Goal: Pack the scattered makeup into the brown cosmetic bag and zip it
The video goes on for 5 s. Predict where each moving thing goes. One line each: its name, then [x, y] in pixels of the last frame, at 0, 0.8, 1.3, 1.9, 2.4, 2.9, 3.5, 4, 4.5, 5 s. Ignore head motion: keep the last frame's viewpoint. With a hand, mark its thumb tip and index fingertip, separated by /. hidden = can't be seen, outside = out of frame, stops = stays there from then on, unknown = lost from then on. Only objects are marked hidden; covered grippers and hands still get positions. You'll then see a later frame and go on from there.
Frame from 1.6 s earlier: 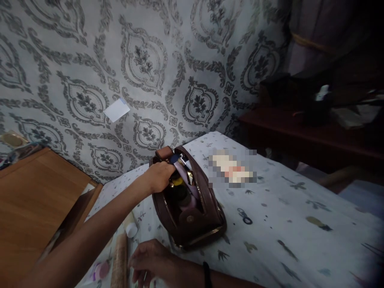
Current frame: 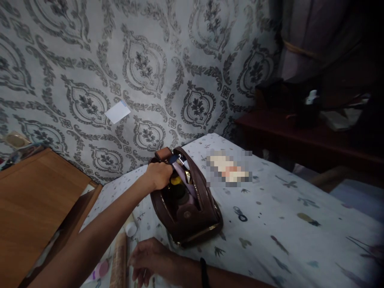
gold tube with black band: hidden hidden [82, 240] [82, 240] [83, 238] [82, 234] [125, 245] [133, 250] [132, 248] [131, 251]

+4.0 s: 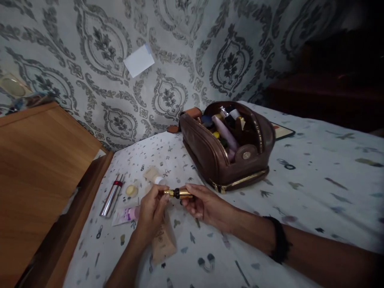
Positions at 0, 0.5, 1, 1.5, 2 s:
left hand: [167, 193]/[169, 192] [171, 196]/[167, 185] [162, 189]/[162, 205] [169, 196]/[164, 182] [168, 194]/[167, 187]

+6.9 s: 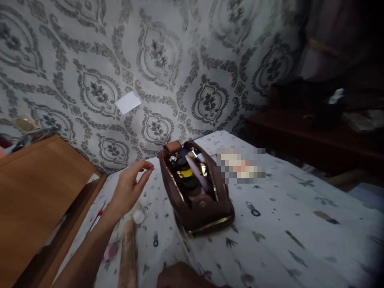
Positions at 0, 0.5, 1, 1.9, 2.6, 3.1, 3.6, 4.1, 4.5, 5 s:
cream tube with white cap: [137, 212] [137, 212] [132, 207] [145, 226] [150, 238] stops
left hand: [151, 169]/[153, 170] [128, 205]/[129, 203] [137, 221]/[137, 207] [133, 228]/[136, 216] [128, 240]/[138, 225] [129, 238]/[136, 222] [124, 229]/[132, 239] [126, 232]/[132, 236] [120, 231]/[135, 230] [128, 231]/[132, 237]
right hand: outside outside [141, 237]/[146, 235] [146, 233]/[149, 222] [142, 235]/[145, 235] [143, 235]/[145, 235] [144, 235]/[148, 237] stops

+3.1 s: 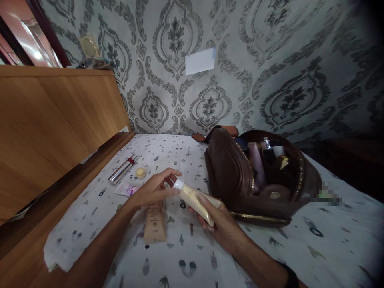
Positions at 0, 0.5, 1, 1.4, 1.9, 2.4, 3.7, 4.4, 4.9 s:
left hand: [179, 189]/[181, 180] [176, 180]/[174, 191] [179, 182]/[174, 189] [175, 179]/[177, 186] [179, 183]/[174, 190] [179, 186]/[175, 188] [176, 179]/[172, 191] [181, 190]/[180, 185] [180, 185]/[184, 184]

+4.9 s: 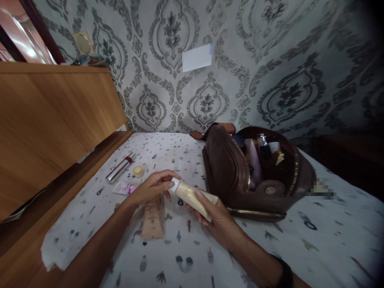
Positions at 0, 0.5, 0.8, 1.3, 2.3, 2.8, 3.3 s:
left hand: [177, 183]/[182, 181] [176, 188]/[178, 177] [176, 194]/[177, 180] [177, 190]/[180, 178] [177, 187]/[179, 187] [177, 189]/[179, 181] [177, 190]/[177, 184]

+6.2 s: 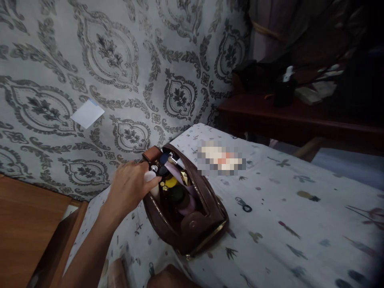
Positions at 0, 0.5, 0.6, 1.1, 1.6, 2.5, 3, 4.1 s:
cream tube with white cap: [152, 183] [155, 185] [155, 185] [154, 188] [160, 197] [168, 202] [170, 202] [162, 200]
left hand: [158, 175]/[145, 179] [161, 178]/[149, 179] [161, 177]/[148, 179] [152, 182]/[149, 179] [158, 189]/[152, 187] [170, 194]/[158, 191] [176, 199]/[168, 194] [161, 197]/[149, 197]

